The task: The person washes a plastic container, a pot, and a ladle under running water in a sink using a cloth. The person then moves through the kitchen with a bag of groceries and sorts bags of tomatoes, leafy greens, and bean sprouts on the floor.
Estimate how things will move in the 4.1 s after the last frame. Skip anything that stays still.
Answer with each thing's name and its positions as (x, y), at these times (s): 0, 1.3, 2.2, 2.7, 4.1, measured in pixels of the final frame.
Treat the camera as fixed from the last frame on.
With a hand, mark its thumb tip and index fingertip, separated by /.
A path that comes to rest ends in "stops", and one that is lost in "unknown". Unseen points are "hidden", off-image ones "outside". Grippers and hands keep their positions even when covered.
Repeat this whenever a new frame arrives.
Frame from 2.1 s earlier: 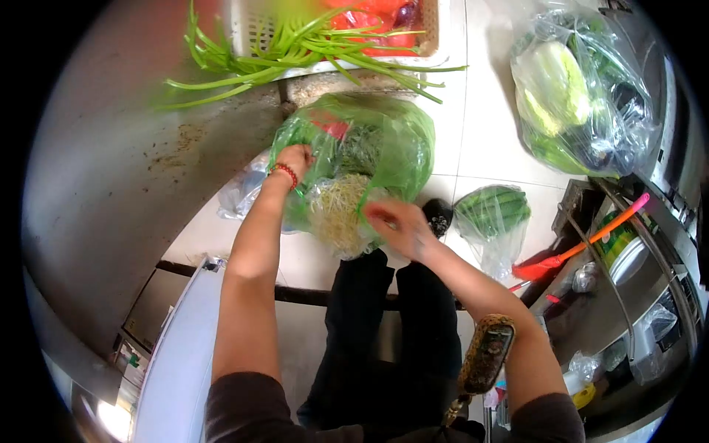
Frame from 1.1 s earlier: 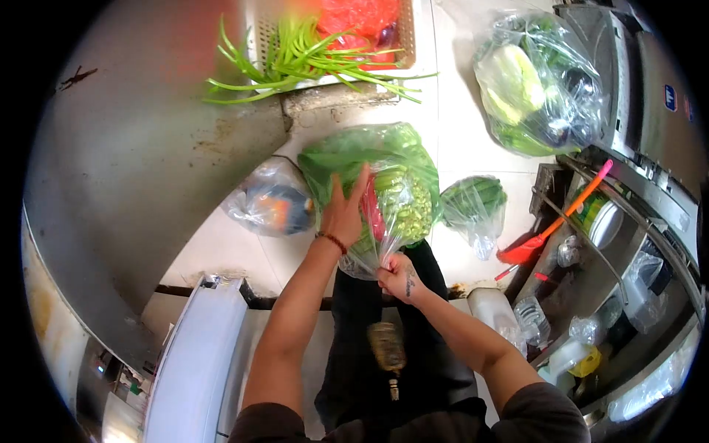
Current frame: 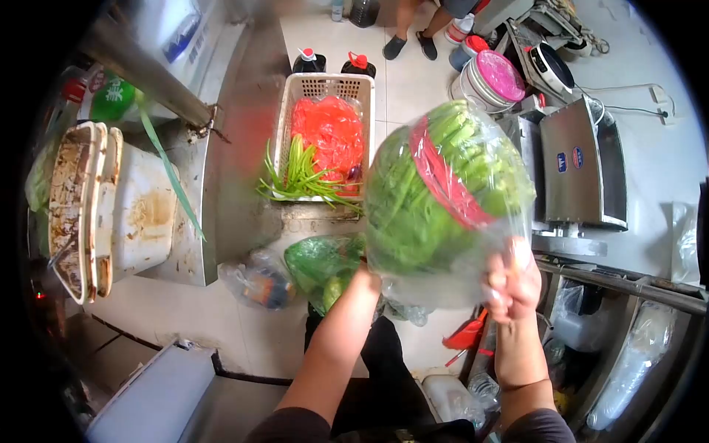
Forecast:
bag of leafy greens with red band: (449, 197) (501, 80) (469, 83) (476, 45) hidden
left hand: (361, 213)/(389, 208) (333, 407)/(329, 370) (341, 313)/(342, 293) unknown
right hand: (498, 274)/(509, 260) (531, 107)/(497, 90) (535, 80)/(507, 62) (498, 21)/(471, 6) (355, 319)/(353, 311)

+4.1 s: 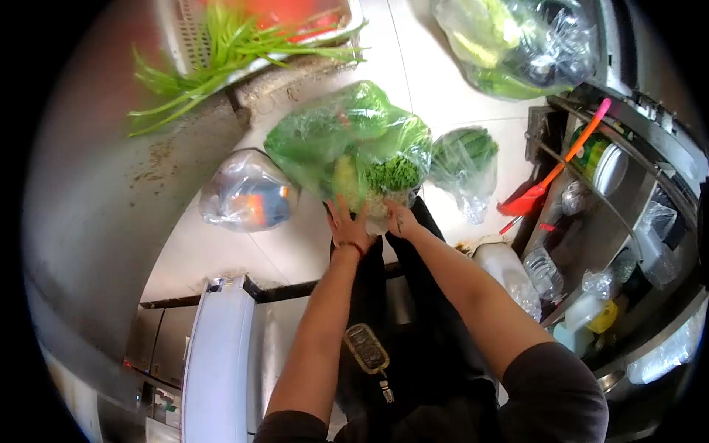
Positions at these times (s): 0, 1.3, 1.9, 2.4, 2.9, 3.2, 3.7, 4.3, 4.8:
large green plastic bag: (343, 142) (341, 125) (351, 123) (351, 122) (330, 121) (339, 122) (351, 121) stops
clear bag of leafy celery: (392, 173) (392, 173) (376, 161) (390, 164) (429, 137) (465, 120) (472, 106) stops
clear bag of bean sprouts: (380, 205) (380, 205) (380, 205) (380, 205) (380, 205) (380, 205) (363, 179) (374, 152) (349, 150)
left hand: (375, 234)/(362, 203) (358, 165)/(350, 137) (361, 143)/(347, 117) (355, 139)/(339, 113) (333, 142)/(326, 118) (321, 142)/(301, 116) (341, 190)/(336, 167) (343, 165)/(348, 159) (297, 140)/(307, 139)
right hand: (385, 213)/(380, 200) (401, 125)/(413, 109) (404, 153)/(414, 138) (416, 170)/(431, 154) (485, 158)/(479, 150) (519, 139)/(514, 131) (384, 185)/(384, 177) (443, 136)/(442, 130) (365, 172)/(386, 168)

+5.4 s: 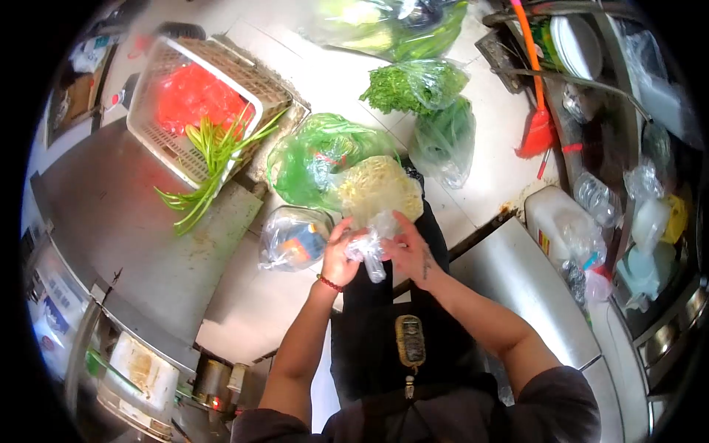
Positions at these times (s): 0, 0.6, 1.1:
clear bag of bean sprouts: (379, 196) (411, 235) (405, 297)
left hand: (360, 250)/(366, 233) (371, 288)/(378, 282) (383, 330)/(384, 325)
right hand: (385, 243)/(396, 218) (456, 362)/(453, 363) (452, 381)/(456, 379)

